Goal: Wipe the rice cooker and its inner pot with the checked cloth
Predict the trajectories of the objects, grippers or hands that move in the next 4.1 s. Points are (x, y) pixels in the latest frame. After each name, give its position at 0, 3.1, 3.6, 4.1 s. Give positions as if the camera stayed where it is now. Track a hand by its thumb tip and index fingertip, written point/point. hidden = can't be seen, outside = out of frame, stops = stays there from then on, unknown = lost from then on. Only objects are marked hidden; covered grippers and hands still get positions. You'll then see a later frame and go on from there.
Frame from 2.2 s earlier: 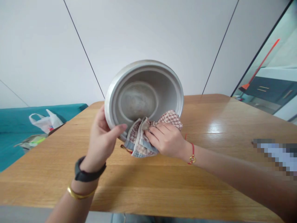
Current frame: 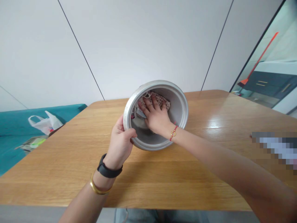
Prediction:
silver metal inner pot: (156, 115) (146, 109) (138, 97) hidden
checked cloth: (152, 104) (196, 103) (181, 117) (133, 102)
left hand: (137, 133)/(135, 114) (117, 108)/(124, 107) (118, 107)/(124, 96) unknown
right hand: (145, 117)/(139, 103) (188, 104)/(175, 103) (158, 124)/(153, 120) (142, 121)/(134, 100)

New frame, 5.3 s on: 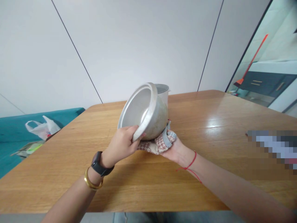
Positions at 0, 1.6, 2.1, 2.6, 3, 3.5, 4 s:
silver metal inner pot: (145, 113) (202, 99) stops
checked cloth: (159, 142) (164, 157) (164, 157) (157, 152) (170, 120) (139, 137) (160, 121)
white rice cooker: (162, 94) (162, 94) (154, 92) (147, 92) (133, 94) (135, 99) (134, 101)
left hand: (141, 134)/(137, 142) (131, 132)/(131, 129) unknown
right hand: (157, 122)/(142, 128) (215, 102)/(218, 99) (209, 100)/(214, 99) (159, 168)/(149, 151) (177, 125)/(164, 114) (130, 126)/(130, 138) (168, 133)/(157, 125)

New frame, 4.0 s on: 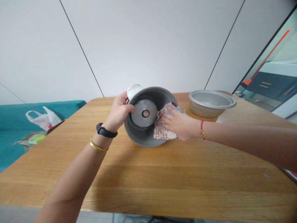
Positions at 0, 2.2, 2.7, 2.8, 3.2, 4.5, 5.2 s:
checked cloth: (165, 123) (140, 96) (163, 91) (162, 93) (150, 110) (164, 122) (174, 74)
white rice cooker: (150, 116) (166, 112) (169, 112) (169, 112) (166, 111) (162, 109) (160, 108)
left hand: (134, 111)/(138, 100) (146, 118)/(137, 107) (155, 124)/(140, 105) (154, 124)/(140, 105) (152, 122)/(139, 103) (148, 124)/(136, 104) (146, 122)/(136, 104)
right hand: (173, 137)/(162, 127) (133, 106)/(136, 93) (153, 87)/(149, 84) (157, 88)/(152, 86) (146, 107)/(145, 111) (168, 125)/(167, 127) (182, 84)/(173, 79)

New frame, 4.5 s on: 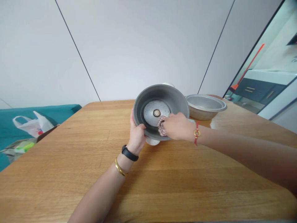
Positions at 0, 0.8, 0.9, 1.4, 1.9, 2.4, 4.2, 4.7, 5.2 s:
checked cloth: (162, 126) (171, 80) (184, 95) (179, 128) (195, 124) (171, 103) (180, 117) hidden hidden
white rice cooker: (161, 113) (159, 112) (157, 110) (152, 113) (155, 114) (157, 115) (153, 94) (152, 97) (160, 125)
left hand: (147, 127)/(135, 108) (145, 126)/(135, 108) (144, 125)/(134, 108) (141, 110)/(137, 101) (151, 112)/(145, 100) (156, 114)/(146, 115) (132, 107)/(130, 104) (116, 117)/(116, 112) (119, 123)/(120, 118)
right hand: (166, 128)/(165, 130) (179, 89)/(170, 85) (183, 99)/(178, 97) (177, 123)/(177, 122) (200, 119)/(198, 117) (161, 114)/(161, 102) (159, 128)/(162, 113) unknown

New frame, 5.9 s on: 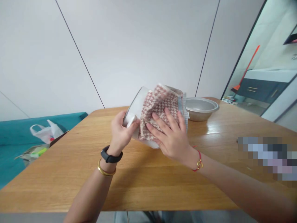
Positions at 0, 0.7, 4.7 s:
checked cloth: (162, 111) (163, 107) (184, 124)
white rice cooker: (146, 116) (145, 127) (163, 118)
left hand: (140, 120)/(134, 118) (147, 137)/(146, 131) (144, 136)/(143, 133)
right hand: (151, 137)/(144, 125) (163, 101)/(157, 104) (177, 103)/(173, 107)

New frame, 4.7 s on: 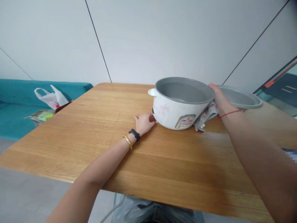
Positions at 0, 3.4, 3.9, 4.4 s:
silver metal inner pot: (239, 99) (183, 88) (218, 80) (230, 74)
checked cloth: (207, 116) (162, 156) stops
white rice cooker: (182, 104) (177, 108) (210, 98) (220, 91)
left hand: (156, 122)/(155, 118) (159, 88)/(159, 88) unknown
right hand: (209, 88)/(202, 93) (215, 101)/(215, 96) (256, 88)/(245, 92) (241, 92)/(236, 90)

